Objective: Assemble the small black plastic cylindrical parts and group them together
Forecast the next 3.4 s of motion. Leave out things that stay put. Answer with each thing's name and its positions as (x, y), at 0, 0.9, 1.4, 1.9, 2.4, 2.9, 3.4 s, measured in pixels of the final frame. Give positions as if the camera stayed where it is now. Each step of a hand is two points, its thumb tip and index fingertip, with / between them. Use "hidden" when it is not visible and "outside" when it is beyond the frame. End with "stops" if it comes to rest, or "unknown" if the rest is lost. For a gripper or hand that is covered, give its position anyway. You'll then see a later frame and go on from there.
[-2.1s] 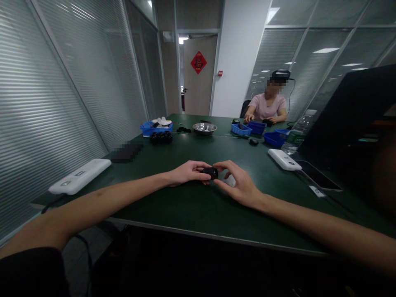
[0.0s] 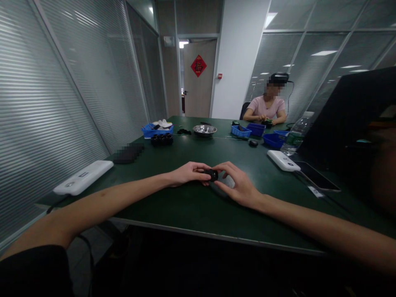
left hand: (211, 179)/(214, 173) (211, 178)/(215, 173) (211, 178)/(215, 174) (211, 179)/(215, 173) (212, 179)/(216, 174) (214, 185)/(213, 180) (214, 190)/(216, 178)

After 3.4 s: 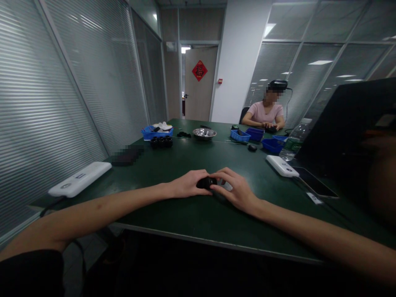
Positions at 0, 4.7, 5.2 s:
right hand: (214, 188)/(210, 180) (222, 273)/(206, 251) (212, 192)/(211, 183)

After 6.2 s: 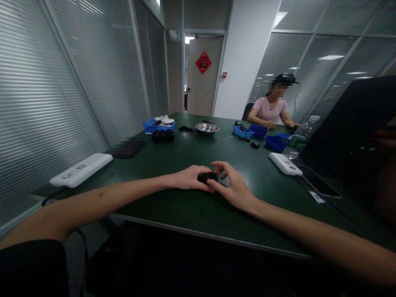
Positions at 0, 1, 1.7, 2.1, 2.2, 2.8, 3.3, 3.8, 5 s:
left hand: (213, 192)/(215, 183) (213, 191)/(219, 178) (213, 187)/(216, 178) (214, 185)/(215, 175) stops
right hand: (212, 182)/(212, 165) (216, 184)/(210, 171) (221, 187)/(219, 181) (220, 182)/(219, 175) (219, 183)/(218, 172) (219, 181)/(218, 174) stops

